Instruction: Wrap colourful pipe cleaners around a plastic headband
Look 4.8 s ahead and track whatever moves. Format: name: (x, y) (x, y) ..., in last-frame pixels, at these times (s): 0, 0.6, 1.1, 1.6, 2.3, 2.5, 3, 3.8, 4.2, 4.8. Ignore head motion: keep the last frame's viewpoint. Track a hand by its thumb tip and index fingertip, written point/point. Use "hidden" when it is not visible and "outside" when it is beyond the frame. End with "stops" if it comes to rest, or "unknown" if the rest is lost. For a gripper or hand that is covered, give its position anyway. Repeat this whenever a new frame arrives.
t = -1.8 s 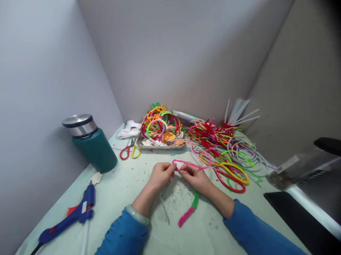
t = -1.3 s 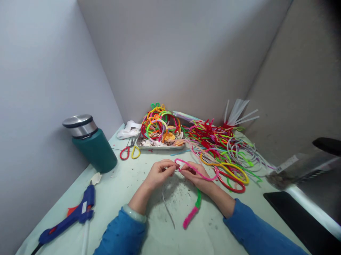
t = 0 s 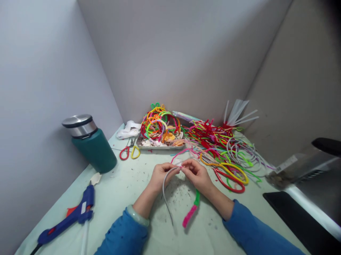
bright pink pipe cleaner: (183, 152) (184, 154) (184, 154) (184, 153) (182, 178) (163, 203) (172, 201) (169, 206) (170, 210) (191, 175)
left hand: (182, 169)/(180, 172) (171, 159)/(180, 166) (175, 170)/(176, 165) (175, 174)/(175, 171) (178, 168)/(180, 166) (176, 165)/(178, 164) (181, 170)/(180, 169) (179, 170)/(179, 172) (179, 170)/(179, 173) (181, 168)/(176, 172)
right hand: (183, 168)/(182, 167) (184, 166)/(182, 166) (183, 168)/(181, 168) (182, 168)/(180, 169) (181, 169)/(179, 170) (181, 169)/(179, 171) (181, 170)/(179, 170) (182, 169)/(180, 170) (183, 171)/(182, 172) (180, 177)/(179, 178)

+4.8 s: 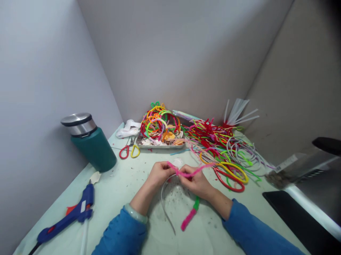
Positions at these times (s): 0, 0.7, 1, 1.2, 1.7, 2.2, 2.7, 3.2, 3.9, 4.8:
headband wrapped in pink, green and red: (197, 201) (197, 197) (196, 197) (196, 197) (196, 197) (196, 198) (197, 198) (196, 197) (197, 198) (131, 142)
bright pink pipe cleaner: (191, 174) (176, 181) (181, 152) (178, 145) (170, 141) (168, 147) (169, 157) (169, 157) (170, 159) (117, 179)
left hand: (180, 167)/(176, 172) (177, 169)/(182, 167) (177, 169)/(182, 167) (177, 168)/(182, 167) (177, 168)/(179, 169) (178, 168)/(179, 170) (181, 169)/(179, 174) (178, 172)/(180, 174) (176, 175)/(180, 175) (125, 146)/(135, 145)
right hand: (180, 176)/(179, 177) (182, 170)/(182, 172) (182, 169)/(182, 171) (182, 169)/(181, 171) (183, 169)/(182, 169) (183, 169)/(182, 169) (184, 170)/(182, 169) (183, 170)/(179, 169) (181, 171)/(180, 172) (213, 152)/(204, 152)

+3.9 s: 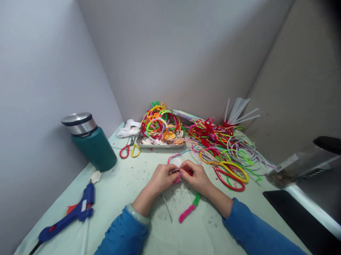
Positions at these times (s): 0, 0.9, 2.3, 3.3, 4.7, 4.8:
headband wrapped in pink, green and red: (197, 198) (132, 142) outside (195, 189) (195, 193) (195, 193)
bright pink pipe cleaner: (170, 158) (118, 178) outside (168, 193) (162, 204) (163, 203)
pale pink pipe cleaner: (191, 147) (195, 151) (193, 150) (174, 144) (176, 148) (176, 148)
left hand: (177, 174)/(181, 174) (125, 146)/(135, 145) (57, 151)/(80, 145) (175, 163)/(177, 168) (175, 173)/(177, 173) (175, 173)/(177, 174)
right hand: (181, 170)/(181, 171) (214, 151)/(205, 151) (209, 153)/(202, 154) (179, 162)/(176, 164) (180, 166)/(178, 166) (180, 166)/(179, 167)

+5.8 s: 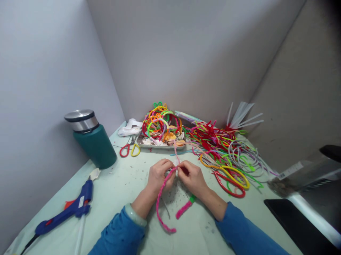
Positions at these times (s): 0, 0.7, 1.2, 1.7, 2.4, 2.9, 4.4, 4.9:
bright pink pipe cleaner: (158, 201) (151, 161) (154, 161) (148, 172) (146, 180) (165, 189) (171, 187) (166, 181)
left hand: (174, 171)/(176, 172) (174, 165)/(172, 169) (172, 168)/(178, 164) (173, 169)/(179, 167) (175, 168)/(177, 169) (178, 169)/(176, 173) (174, 172)/(175, 170) (174, 167)/(172, 172)

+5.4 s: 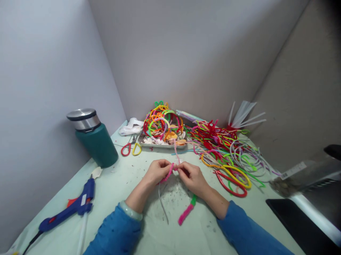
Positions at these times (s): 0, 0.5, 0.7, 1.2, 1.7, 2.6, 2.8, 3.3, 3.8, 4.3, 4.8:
bright pink pipe cleaner: (165, 179) (149, 169) (157, 184) (154, 166) (153, 160) (152, 150) (146, 175) (166, 182) (171, 182) (169, 178) (166, 177)
left hand: (178, 164)/(172, 170) (171, 159)/(170, 165) (177, 166)/(173, 172) (174, 164)/(174, 173) (173, 162)/(174, 162) (175, 168)/(175, 170) (176, 168)/(176, 171) (177, 173)/(176, 173) (173, 172)/(175, 171) (175, 168)/(175, 170) (176, 163)/(174, 174)

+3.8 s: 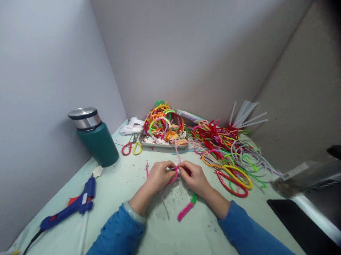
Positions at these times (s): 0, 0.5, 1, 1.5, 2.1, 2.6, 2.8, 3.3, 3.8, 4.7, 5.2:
headband wrapped in pink, green and red: (194, 198) (194, 198) (194, 199) (195, 199) (190, 195) (189, 189) (189, 196) (190, 197) (190, 197) (189, 194) (190, 194)
bright pink pipe cleaner: (172, 181) (170, 178) (167, 177) (151, 162) (148, 162) (148, 160) (147, 160) (148, 160) (149, 162) (151, 162) (146, 175)
pale pink pipe cleaner: (177, 149) (177, 149) (176, 150) (176, 149) (185, 149) (187, 148) (187, 148) (187, 148) (186, 149) stops
left hand: (174, 172)/(176, 170) (176, 168)/(176, 170) (177, 163)/(175, 173) (177, 166)/(174, 171) (175, 164)/(171, 171) (172, 166)/(169, 172) (171, 166)/(169, 172) (173, 165)/(170, 172) (175, 166)/(167, 173) (173, 167)/(178, 163) (175, 166)/(178, 165)
right hand: (181, 169)/(177, 169) (181, 169)/(178, 170) (181, 170)/(177, 172) (180, 170)/(177, 171) (181, 168)/(179, 168) (198, 160)/(196, 153) (184, 168)/(177, 162) (178, 169)/(178, 169) (177, 172)/(176, 172) (181, 168)/(178, 168) (181, 168)/(178, 168)

